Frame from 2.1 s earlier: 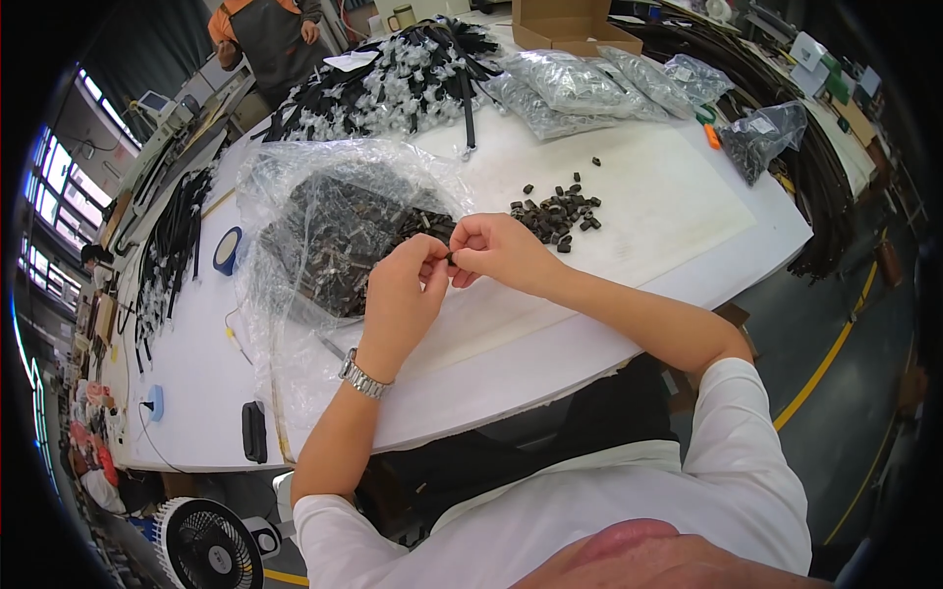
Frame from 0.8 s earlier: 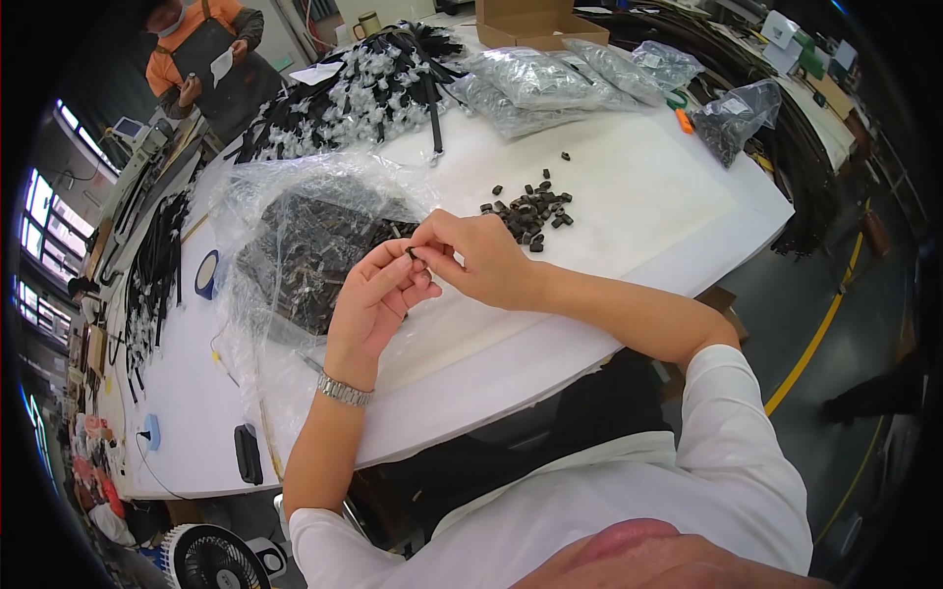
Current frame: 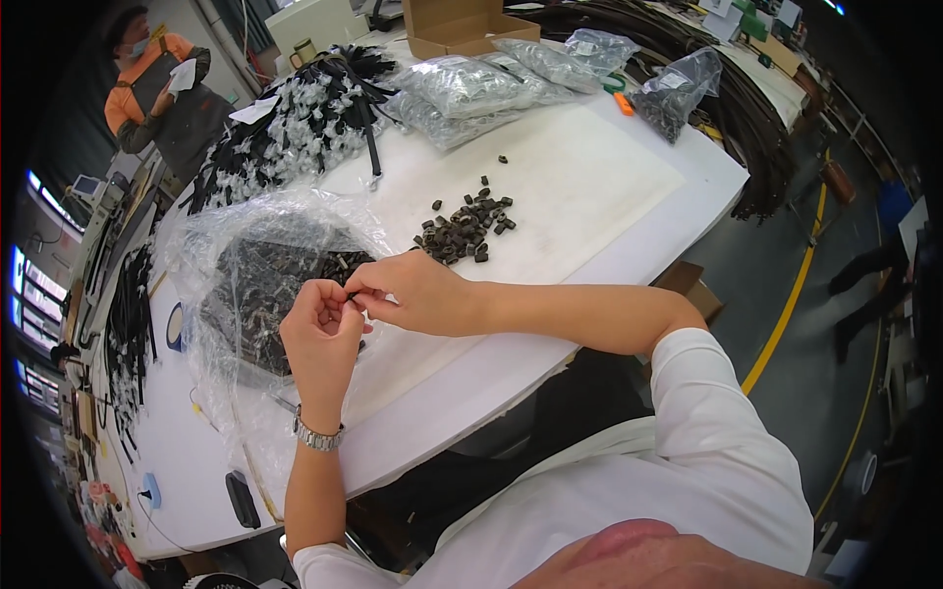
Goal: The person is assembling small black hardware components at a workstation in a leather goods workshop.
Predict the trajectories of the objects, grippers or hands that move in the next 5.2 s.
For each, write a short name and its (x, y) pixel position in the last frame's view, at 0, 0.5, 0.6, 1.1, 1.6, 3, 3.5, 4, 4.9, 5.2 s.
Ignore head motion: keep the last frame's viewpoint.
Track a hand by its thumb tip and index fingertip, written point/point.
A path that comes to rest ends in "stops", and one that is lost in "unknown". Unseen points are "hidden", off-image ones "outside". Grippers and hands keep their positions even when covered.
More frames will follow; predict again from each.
left hand: (349, 302)/(348, 298) (346, 303)/(346, 299) (349, 305)/(348, 302) (352, 299)/(351, 296) (352, 301)/(352, 294) (352, 297)/(352, 296) (344, 297)/(343, 296) (353, 300)/(352, 298) (350, 284)/(355, 291) (354, 279)/(357, 284)

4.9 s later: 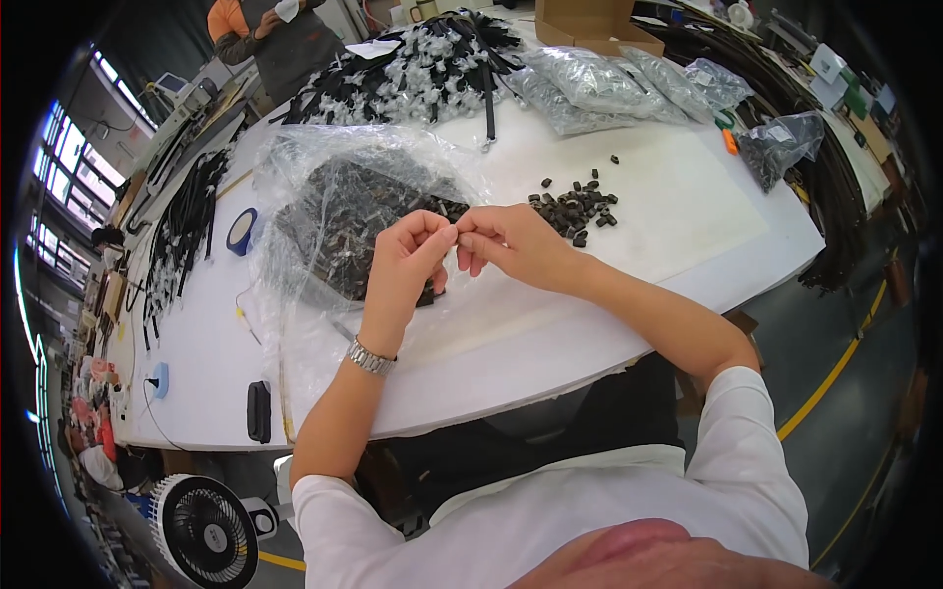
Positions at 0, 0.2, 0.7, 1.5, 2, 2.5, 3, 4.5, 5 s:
left hand: (452, 230)/(453, 239) (459, 225)/(458, 232) (456, 231)/(457, 240) (458, 229)/(459, 236) (462, 230)/(467, 233) (447, 216)/(460, 220) (457, 218)/(468, 226) (453, 252)/(456, 242) (468, 232)/(467, 230)
right hand: (467, 239)/(465, 247) (467, 235)/(463, 246) (468, 232)/(462, 250) (467, 234)/(459, 234) (475, 236)/(473, 233) (470, 233)/(463, 215) (473, 233)/(477, 221) (477, 248)/(466, 241) (483, 564)/(449, 582)

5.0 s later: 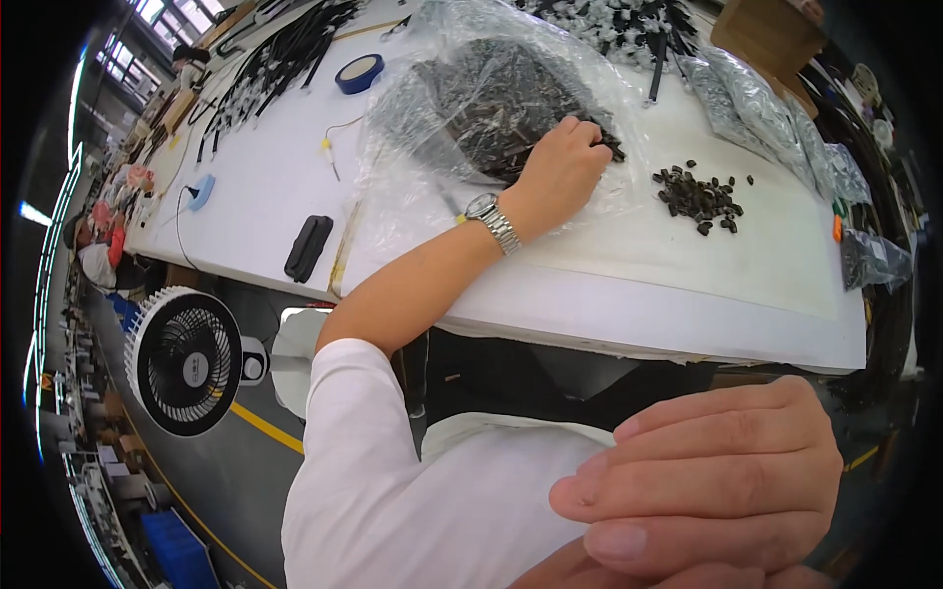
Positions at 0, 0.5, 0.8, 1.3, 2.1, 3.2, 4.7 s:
small black leather loop: hidden hidden (599, 144) (604, 153) (612, 166) (630, 169) hidden
left hand: (601, 166)/(601, 163) (600, 153)/(602, 151) (592, 141)/(598, 145) (599, 161)/(606, 162) (608, 164)/(612, 172) (618, 162)/(623, 174) (583, 161)/(583, 164)
right hand: (610, 502)/(579, 519) (626, 150)/(603, 113) (607, 150)/(600, 144) (614, 161)/(608, 162) (619, 160)/(610, 161) (636, 154)/(622, 155) (591, 153)/(585, 168)

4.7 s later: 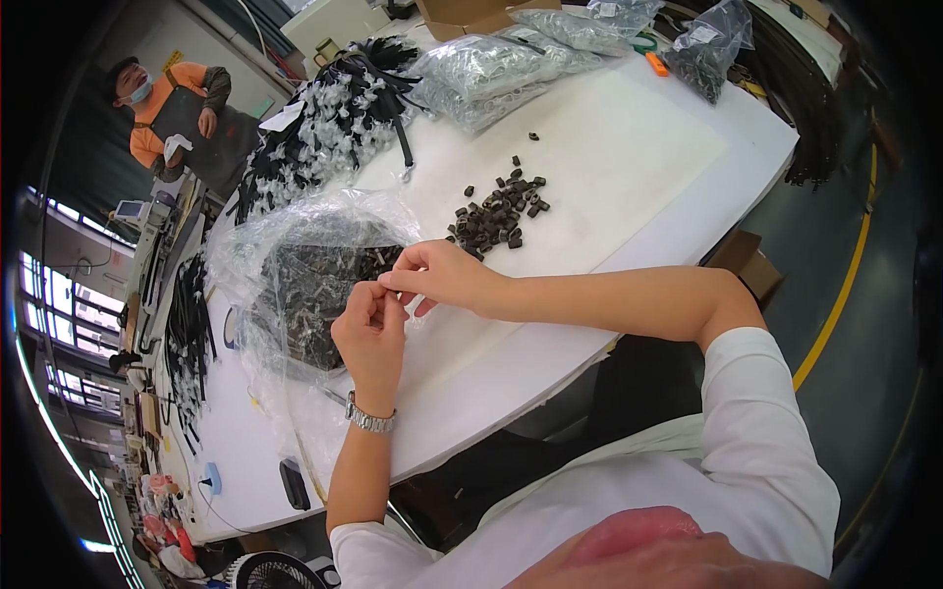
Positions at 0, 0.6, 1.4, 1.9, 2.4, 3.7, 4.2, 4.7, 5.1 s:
small black leather loop: hidden hidden hidden (417, 264) (405, 281) (413, 300) (402, 279) (385, 288) (384, 292)
left hand: (391, 287)/(393, 289) (395, 286)/(398, 289) (412, 282)/(407, 286) (413, 278)/(407, 281) (403, 283)/(402, 274) (415, 305)/(410, 304) (396, 280)/(403, 282) (381, 289)/(395, 274) (380, 292)/(384, 279)
right hand: (388, 279)/(399, 288) (397, 280)/(408, 288) (412, 269)/(415, 274) (419, 269)/(418, 270) (412, 279)/(415, 279) (420, 301)/(426, 300) (410, 277)/(412, 268) (397, 281)/(398, 280) (395, 287)/(389, 287)

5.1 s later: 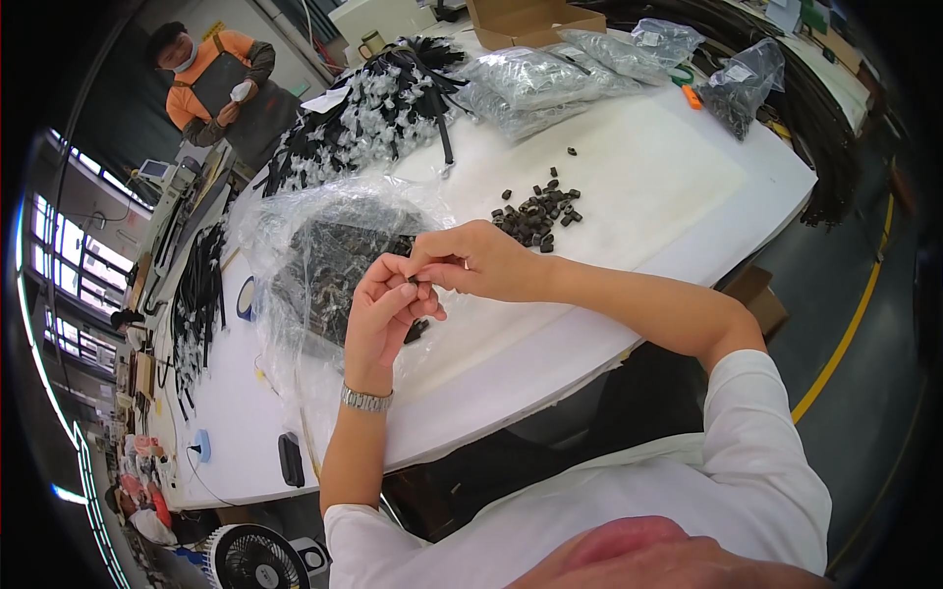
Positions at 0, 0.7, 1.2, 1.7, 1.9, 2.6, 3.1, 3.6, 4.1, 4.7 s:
small black leather loop: (413, 280) (425, 272) (430, 272) (429, 283) (433, 272) (433, 275) (428, 276) (426, 265) (424, 270) (424, 262)
left hand: (408, 279)/(413, 268) (425, 278)/(423, 275) (429, 274)/(428, 273) (427, 287)/(430, 286) (427, 277)/(430, 278) (428, 277)/(426, 275) (427, 277)/(426, 276) (421, 267)/(422, 265) (419, 270)/(423, 270) (423, 266)/(426, 262)
right hand: (425, 276)/(419, 275) (442, 276)/(432, 264) (439, 280)/(446, 276) (444, 284)/(429, 279) (445, 275)/(430, 274) (444, 282)/(442, 274) (440, 287)/(443, 278) (435, 271)/(437, 266) (437, 266)/(434, 274) (436, 263)/(436, 257)

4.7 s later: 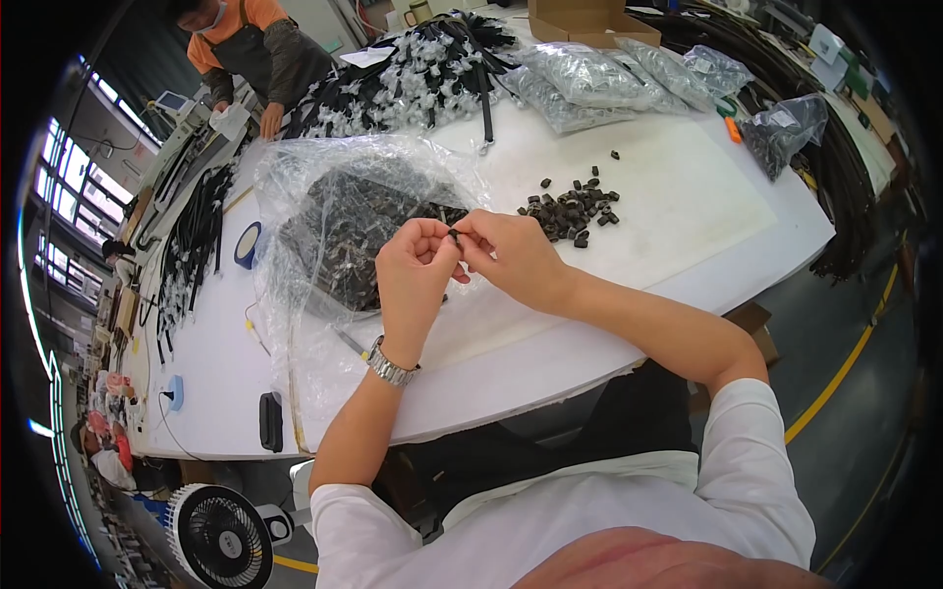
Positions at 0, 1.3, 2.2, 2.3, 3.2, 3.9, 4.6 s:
small black leather loop: (452, 234) (457, 235) (463, 226) (464, 226) hidden hidden (493, 201)
left hand: (451, 238)/(455, 234) (450, 237)/(447, 236) (459, 227)/(466, 231) (460, 226)/(466, 228) (466, 230)/(468, 240) (459, 232)/(466, 239) (432, 214)/(440, 221)
right hand: (465, 237)/(465, 231) (467, 237)/(461, 241) (476, 226)/(469, 238) (476, 225)/(470, 237) (476, 235)/(472, 248) (473, 240)/(464, 250) (497, 207)/(507, 208)

